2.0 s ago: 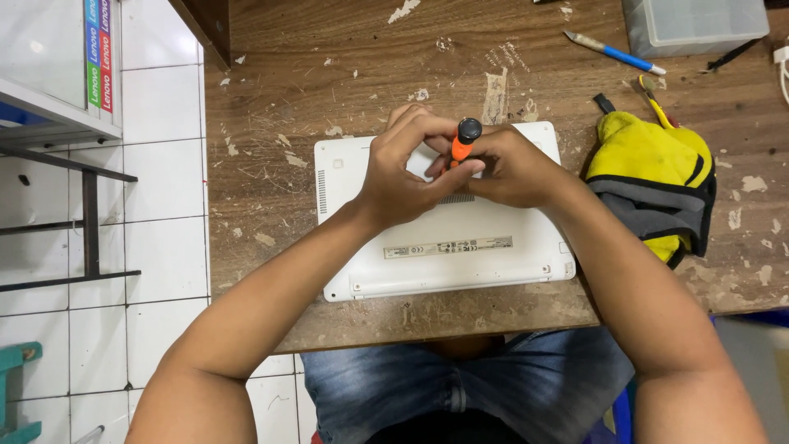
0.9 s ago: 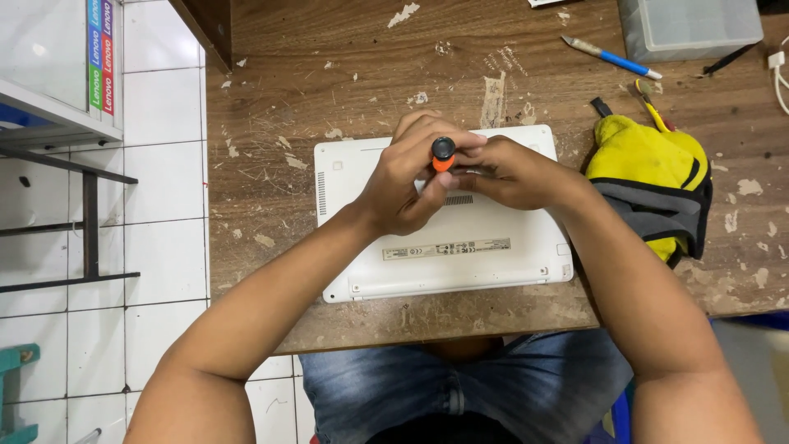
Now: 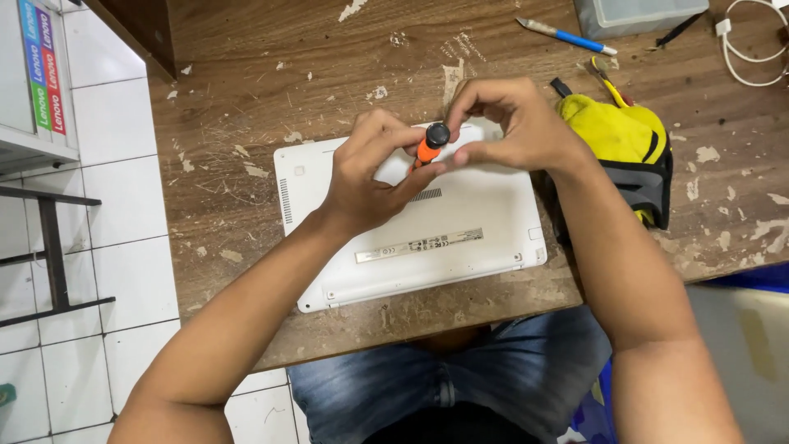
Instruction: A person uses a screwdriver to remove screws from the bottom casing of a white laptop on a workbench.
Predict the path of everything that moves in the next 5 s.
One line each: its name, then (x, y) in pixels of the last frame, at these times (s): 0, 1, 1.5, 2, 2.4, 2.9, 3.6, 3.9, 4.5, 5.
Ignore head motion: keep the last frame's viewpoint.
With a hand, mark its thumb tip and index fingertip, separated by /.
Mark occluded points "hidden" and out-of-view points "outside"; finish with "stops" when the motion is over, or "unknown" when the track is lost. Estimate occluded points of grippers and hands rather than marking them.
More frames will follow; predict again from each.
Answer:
left hand: (445, 165)/(430, 137) (438, 168)/(437, 157) (423, 176)/(417, 177) (430, 171)/(414, 170) (426, 169)/(419, 170) (429, 180)/(410, 161) (436, 175)/(416, 160) (422, 180)/(406, 184) (430, 160)/(405, 167) (419, 178)/(415, 170)
right hand: (452, 160)/(450, 130) (418, 149)/(416, 95) (416, 160)/(417, 93) (414, 159)/(421, 99) (413, 156)/(417, 106) (409, 163)/(407, 104) (410, 162)/(409, 109) (408, 172)/(414, 107) (409, 160)/(423, 92) (416, 170)/(421, 108)

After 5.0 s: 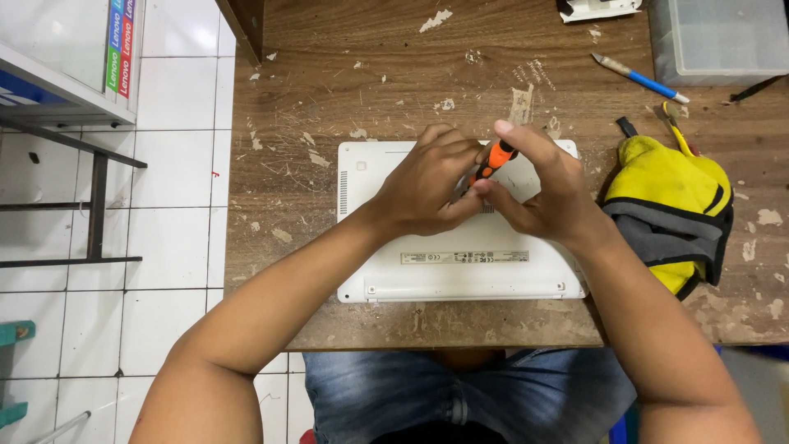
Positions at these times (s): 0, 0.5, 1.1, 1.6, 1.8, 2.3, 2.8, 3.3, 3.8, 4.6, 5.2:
orange and black screwdriver: (492, 162) (501, 160) (428, 92) (434, 95) (451, 107) (474, 142) (483, 147) stops
tiny dark screw: hidden hidden (479, 158) (487, 161) (522, 139) hidden hidden hidden hidden hidden hidden
left hand: (481, 191)/(477, 183) (500, 188)/(476, 180) (454, 105)/(448, 98) (464, 107)/(457, 105) (479, 125)/(468, 116) (499, 160)/(491, 147) (501, 166)/(493, 155) (500, 171)/(492, 161) (501, 174)/(488, 163) stops
right hand: (481, 183)/(502, 125) (480, 169)/(513, 106) (488, 164)/(485, 113) (489, 169)/(496, 161) (527, 144)/(528, 129) (552, 129)/(557, 119) (565, 139)/(569, 143) (569, 135)/(561, 140) (573, 124)/(544, 121) (557, 128)/(531, 126) (569, 120)/(543, 121)

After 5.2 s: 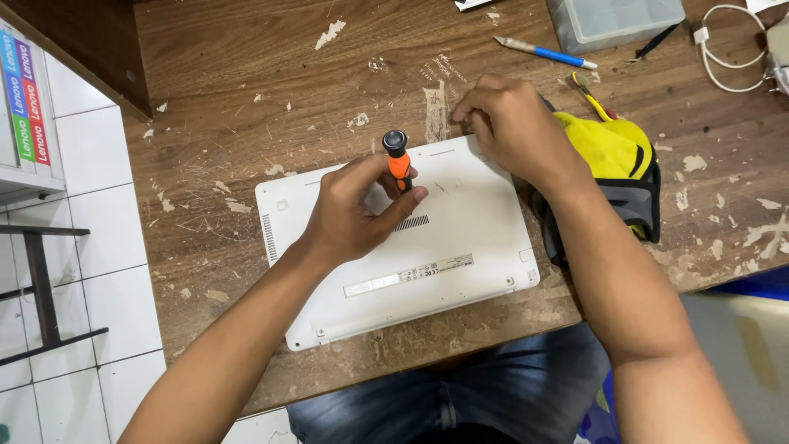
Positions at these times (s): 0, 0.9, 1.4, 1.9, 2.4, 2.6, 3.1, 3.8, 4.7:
orange and black screwdriver: (399, 164) (403, 196) (328, 323) (294, 347) (294, 370) (290, 370) (272, 411) (263, 409) (273, 426)
left hand: (422, 193)/(406, 185) (342, 198)/(370, 205) (330, 395)/(257, 311) (342, 355)/(294, 316) (321, 370)/(286, 319) outside/(198, 395) outside outside outside
right hand: (482, 114)/(458, 120) (400, 209)/(390, 189) (323, 334)/(317, 316) (288, 368)/(287, 343) (293, 383)/(293, 362) (293, 380)/(283, 367) (291, 374)/(280, 374) (290, 373)/(288, 362) (283, 398)/(276, 402)

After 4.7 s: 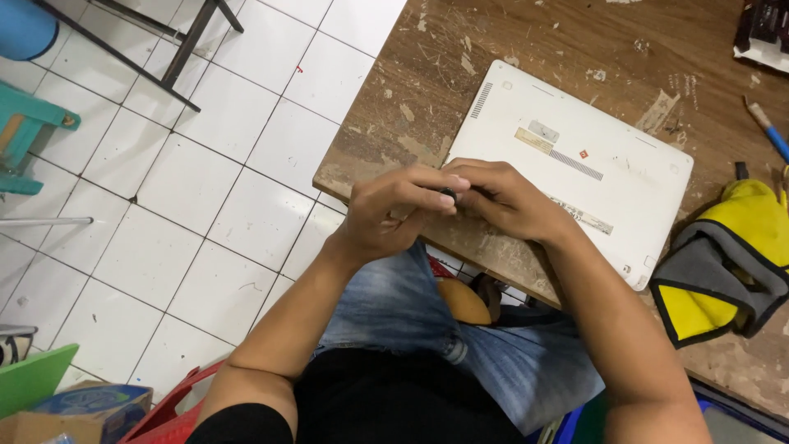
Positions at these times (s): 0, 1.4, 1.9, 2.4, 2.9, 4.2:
left hand: (459, 199)/(455, 206) (460, 215)/(461, 194) (473, 218)/(465, 194) (476, 220)/(449, 187) (479, 205)/(437, 196) (458, 211)/(452, 199)
right hand: (449, 191)/(435, 193) (449, 196)/(448, 180) (445, 197)/(448, 175) (442, 207)/(443, 176) (441, 199)/(441, 176) (440, 197)/(444, 183)

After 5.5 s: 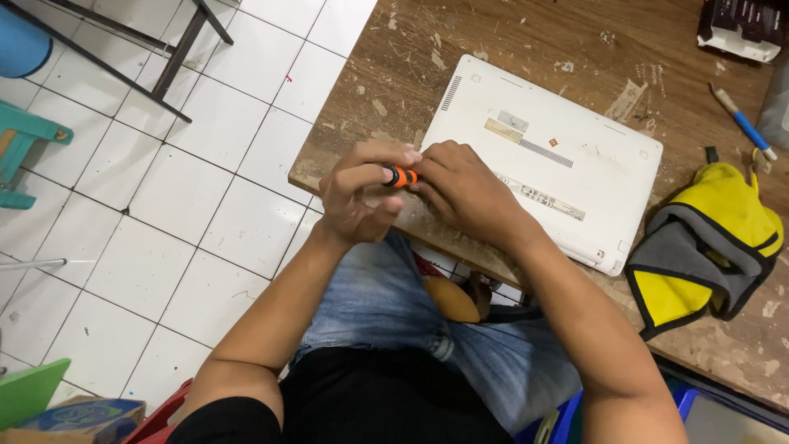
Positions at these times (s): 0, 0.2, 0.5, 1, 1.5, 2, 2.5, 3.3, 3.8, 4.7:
left hand: (407, 206)/(390, 176) (414, 179)/(401, 172) (418, 194)/(383, 183) (411, 199)/(372, 184) (413, 202)/(370, 186) (416, 209)/(391, 186) (407, 197)/(398, 190) (415, 202)/(395, 183) (414, 216)/(399, 188) (432, 194)/(397, 188)

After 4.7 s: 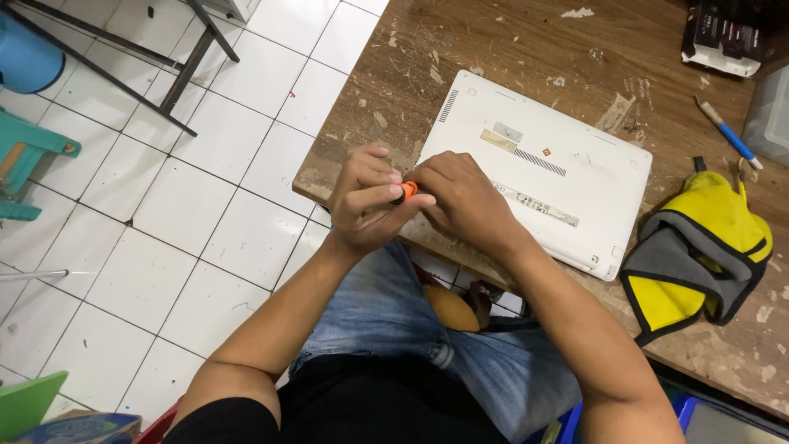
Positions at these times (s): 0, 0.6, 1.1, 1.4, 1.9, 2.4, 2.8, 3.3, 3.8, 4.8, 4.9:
orange and black screwdriver: (407, 191) (403, 195) (405, 191) (403, 189) (392, 186) (393, 183) (392, 185) (392, 185) (390, 185) (395, 187) (398, 181)
left hand: (431, 198)/(399, 191) (433, 201)/(398, 201) (415, 201)/(402, 195) (427, 198)/(396, 195) (415, 192)/(374, 189) (412, 190)/(374, 183) (413, 189)/(373, 184) (418, 194)/(373, 185) (411, 200)/(368, 185) (397, 205)/(377, 188) (406, 188)/(385, 181)
right hand: (413, 192)/(412, 185) (414, 190)/(414, 186) (414, 185)/(420, 186) (411, 188)/(417, 182) (413, 193)/(405, 168) (409, 197)/(403, 166) (408, 195)/(403, 166) (410, 198)/(403, 168) (412, 196)/(404, 170) stops

